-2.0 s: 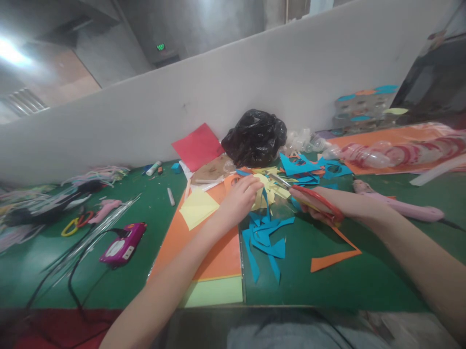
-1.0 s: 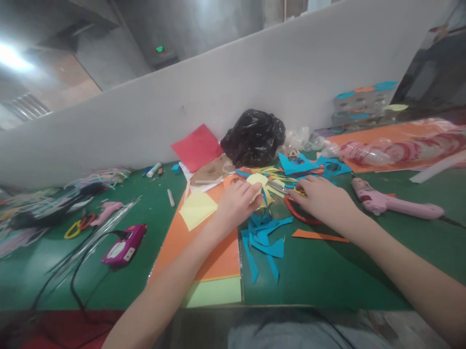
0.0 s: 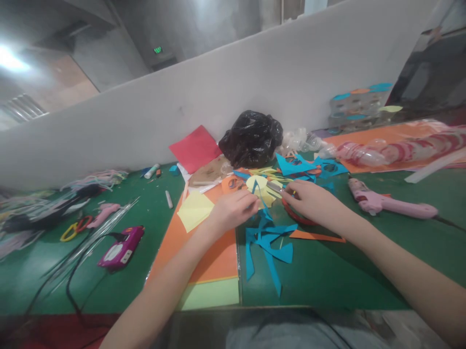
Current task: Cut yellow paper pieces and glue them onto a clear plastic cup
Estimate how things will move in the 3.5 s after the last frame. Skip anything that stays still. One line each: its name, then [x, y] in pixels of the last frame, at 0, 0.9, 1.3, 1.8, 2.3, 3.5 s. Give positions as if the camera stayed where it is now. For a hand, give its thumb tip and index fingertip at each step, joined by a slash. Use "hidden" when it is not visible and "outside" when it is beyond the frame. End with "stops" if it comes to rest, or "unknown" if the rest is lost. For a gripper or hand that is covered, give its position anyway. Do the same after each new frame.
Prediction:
bunch of blue paper scraps: [261, 202] [227, 171] [239, 178] stops
yellow paper scrap with cut-out holes: [265, 197] [265, 197] [265, 197] [265, 197] [265, 197] [258, 203]
left hand: [257, 201]/[254, 206] [221, 170]/[224, 171] [224, 179]/[230, 176] [258, 201]/[265, 185] [257, 203]/[267, 185] [253, 210]/[252, 211]
right hand: [281, 192]/[288, 201] [278, 197]/[283, 204] [289, 186]/[292, 196] [281, 188]/[280, 189] [275, 196]/[261, 183] [273, 195]/[262, 184]

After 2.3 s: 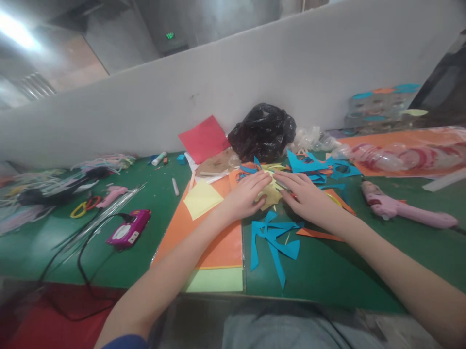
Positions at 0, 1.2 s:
left hand: [264, 197]/[276, 180] [259, 203]/[258, 204]

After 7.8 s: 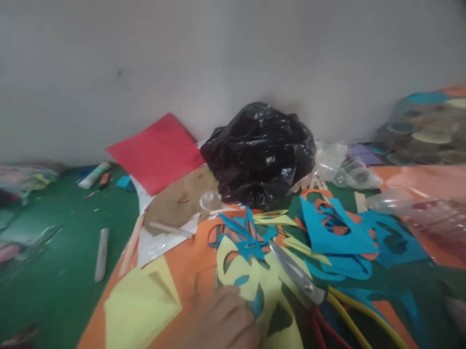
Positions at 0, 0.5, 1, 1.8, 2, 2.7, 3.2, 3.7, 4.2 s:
creased yellow paper sheet: [142, 302] [142, 302] [142, 282] [301, 327] [316, 335] outside outside outside outside
yellow paper scrap with cut-out holes: [262, 296] [278, 283] stops
left hand: [251, 334]/[256, 331] [182, 310]/[211, 291] [144, 295]/[147, 257] [291, 346]/[283, 298] outside/[305, 323] outside outside outside outside

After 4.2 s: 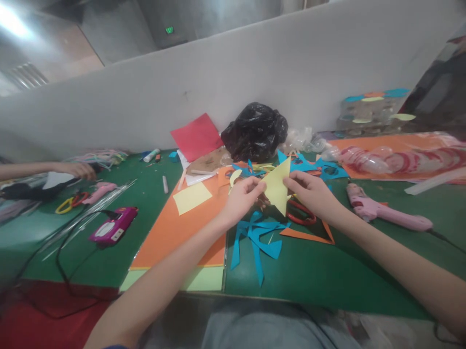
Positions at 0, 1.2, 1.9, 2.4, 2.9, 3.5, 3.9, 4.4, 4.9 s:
left hand: [270, 182]/[266, 190] [263, 180]/[266, 179] [274, 187]/[267, 174] [279, 194]/[276, 191] [280, 198]/[277, 201] [280, 194]/[278, 205] [283, 196]/[276, 208] stops
right hand: [283, 179]/[284, 188] [287, 174]/[278, 184] [274, 189]/[274, 182] [277, 183]/[279, 179] [273, 189]/[277, 180] [271, 189]/[277, 191] [271, 193]/[275, 190] [274, 188]/[278, 193] [272, 189]/[280, 194]

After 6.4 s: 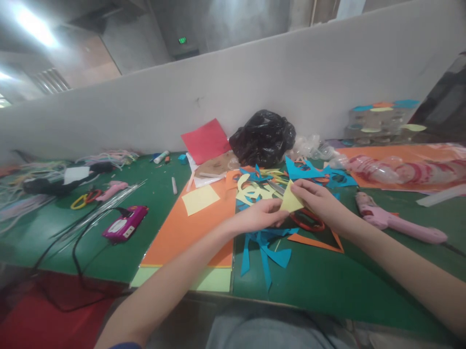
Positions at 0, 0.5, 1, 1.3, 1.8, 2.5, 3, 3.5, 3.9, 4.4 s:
creased yellow paper sheet: [291, 200] [289, 203] [287, 206] [284, 209] [273, 193] [276, 199] [280, 196] [278, 204] [273, 194] [275, 184]
left hand: [293, 214]/[283, 221] [290, 200]/[283, 208] [284, 193]/[282, 197] [281, 191]/[282, 195] [262, 174]/[262, 180] [265, 182]/[265, 188] [269, 187]/[272, 188] [277, 191]/[278, 197] [266, 181]/[268, 186] [270, 183]/[265, 190]
right hand: [289, 186]/[291, 196] [287, 187]/[289, 197] [286, 190]/[288, 200] [280, 195]/[282, 204] [283, 189]/[286, 200] [278, 199]/[282, 210] [287, 189]/[287, 201] [280, 198]/[280, 209] [282, 196]/[285, 211] [287, 190]/[288, 205]

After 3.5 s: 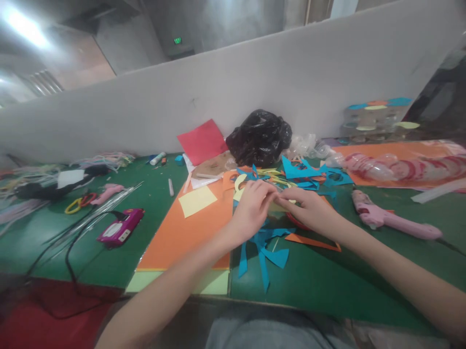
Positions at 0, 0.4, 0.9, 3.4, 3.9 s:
creased yellow paper sheet: [275, 204] [270, 194] [272, 183] [249, 175] [252, 171]
left hand: [274, 191]/[275, 197] [263, 181]/[265, 186] [267, 183]/[262, 191] [244, 173]/[243, 172] [256, 180]/[248, 166]
right hand: [277, 198]/[277, 208] [279, 196]/[282, 211] [283, 190]/[285, 205] unknown

